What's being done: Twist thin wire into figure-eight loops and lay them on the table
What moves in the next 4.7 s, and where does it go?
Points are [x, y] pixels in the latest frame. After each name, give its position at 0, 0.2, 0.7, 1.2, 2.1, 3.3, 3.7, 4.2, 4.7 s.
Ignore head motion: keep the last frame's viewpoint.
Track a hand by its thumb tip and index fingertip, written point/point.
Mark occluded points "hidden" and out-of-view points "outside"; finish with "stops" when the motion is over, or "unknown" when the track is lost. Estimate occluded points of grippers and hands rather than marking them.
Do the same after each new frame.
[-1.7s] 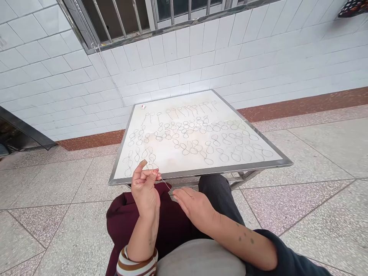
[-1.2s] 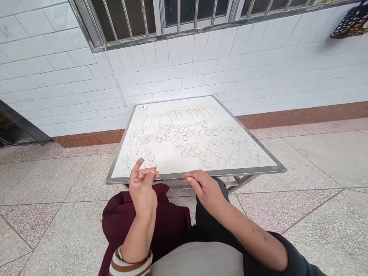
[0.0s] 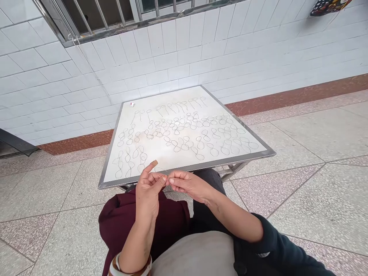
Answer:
thin wire loop: [167, 179] [168, 180] [171, 178] [168, 181] [173, 182] [158, 182] [181, 192] [185, 190] [187, 188]
left hand: [166, 176]/[157, 162] [166, 176]/[156, 164] [170, 175]/[160, 163] [165, 174]/[155, 165] [173, 180]/[163, 160] [155, 173]/[141, 161] [182, 184]/[167, 164] [184, 184]/[170, 163] [187, 184]/[171, 163]
right hand: [169, 179]/[168, 185] [167, 183]/[169, 188] [172, 177]/[172, 184] [168, 184]/[171, 188] [176, 183]/[176, 189] [183, 203]/[185, 209] [182, 178]/[177, 176] [186, 177]/[178, 175] [189, 176]/[182, 174]

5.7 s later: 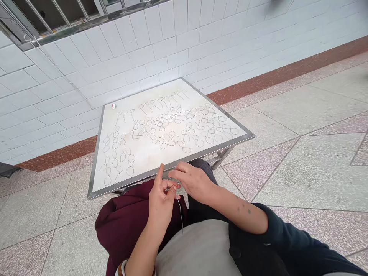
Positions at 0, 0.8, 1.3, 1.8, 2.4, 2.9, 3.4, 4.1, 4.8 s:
thin wire loop: [178, 195] [177, 192] [174, 191] [176, 187] [174, 185] [174, 184] [171, 181] [169, 179] [167, 178]
left hand: [176, 184]/[161, 165] [177, 184]/[161, 166] [168, 182]/[159, 168] [170, 183]/[162, 169] [169, 182]/[159, 169] [171, 182]/[162, 170] [169, 180]/[160, 170] [167, 179]/[156, 169] [166, 177]/[154, 168]
right hand: [176, 180]/[172, 181] [176, 172]/[172, 174] [174, 172]/[173, 173] [172, 173]/[171, 172] [172, 176]/[169, 169] [172, 177]/[170, 170] [172, 177]/[168, 171] [171, 175]/[165, 173] [168, 175]/[163, 173]

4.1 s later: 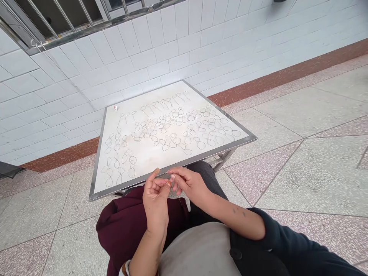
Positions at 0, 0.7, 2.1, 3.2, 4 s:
thin wire loop: [171, 182] [168, 180] [163, 178] [162, 180] [168, 171]
left hand: [169, 182]/[157, 171] [168, 179]/[156, 170] [164, 178]/[151, 168] [160, 180]/[150, 170] [165, 175]/[160, 167]
right hand: [173, 177]/[167, 175] [170, 177]/[165, 175] [166, 177]/[160, 177] [164, 184]/[164, 176] [175, 170]/[175, 172]

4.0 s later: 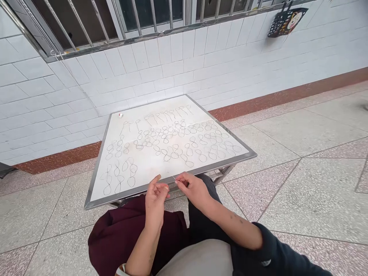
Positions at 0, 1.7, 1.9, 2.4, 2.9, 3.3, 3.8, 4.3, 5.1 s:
thin wire loop: [172, 182] [195, 109] [191, 110] stops
thin wire loop: [132, 179] [132, 179] [132, 179] [132, 179] [132, 179] [132, 179] [134, 181] [140, 185] [148, 192]
right hand: [178, 181]/[177, 183] [198, 107]/[199, 109] [193, 128]/[192, 132] [181, 207]/[181, 214] [176, 217]/[176, 224] [182, 216]/[182, 223] [182, 217]/[182, 224] [153, 182]/[151, 182] [152, 195]/[151, 195]

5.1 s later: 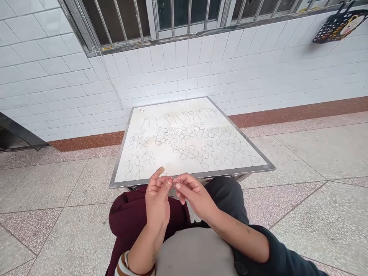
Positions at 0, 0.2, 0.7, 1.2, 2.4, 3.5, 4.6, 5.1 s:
thin wire loop: [173, 182] [173, 180] [172, 189] [172, 177] [173, 187] [172, 181] [173, 176] [166, 176]
left hand: [169, 180]/[162, 169] [171, 181]/[163, 169] [167, 184]/[161, 167] [170, 184]/[163, 170] [167, 183]/[159, 173] [169, 178]/[165, 168] [173, 180]/[162, 168] [166, 179]/[153, 167]
right hand: [177, 185]/[174, 185] [176, 185]/[174, 186] [179, 199]/[183, 202] [177, 182]/[179, 188] [178, 186]/[175, 188] [175, 187]/[174, 188] [177, 184]/[174, 187] [171, 185]/[168, 187]

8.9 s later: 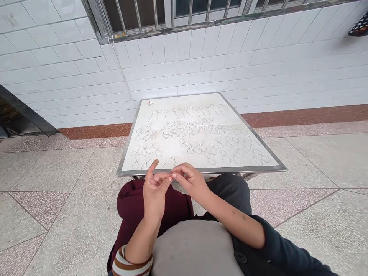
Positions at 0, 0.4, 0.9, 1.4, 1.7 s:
thin wire loop: [171, 169] [176, 173] [175, 181] [178, 176] [183, 172]
left hand: [171, 177]/[157, 161] [175, 179]/[161, 162] [176, 179]/[165, 161] [177, 186]/[170, 171] [178, 192]/[171, 174]
right hand: [173, 175]/[171, 176] [173, 172]/[172, 176] [174, 173]/[176, 177] [180, 163]/[182, 167] [187, 157]/[188, 161]

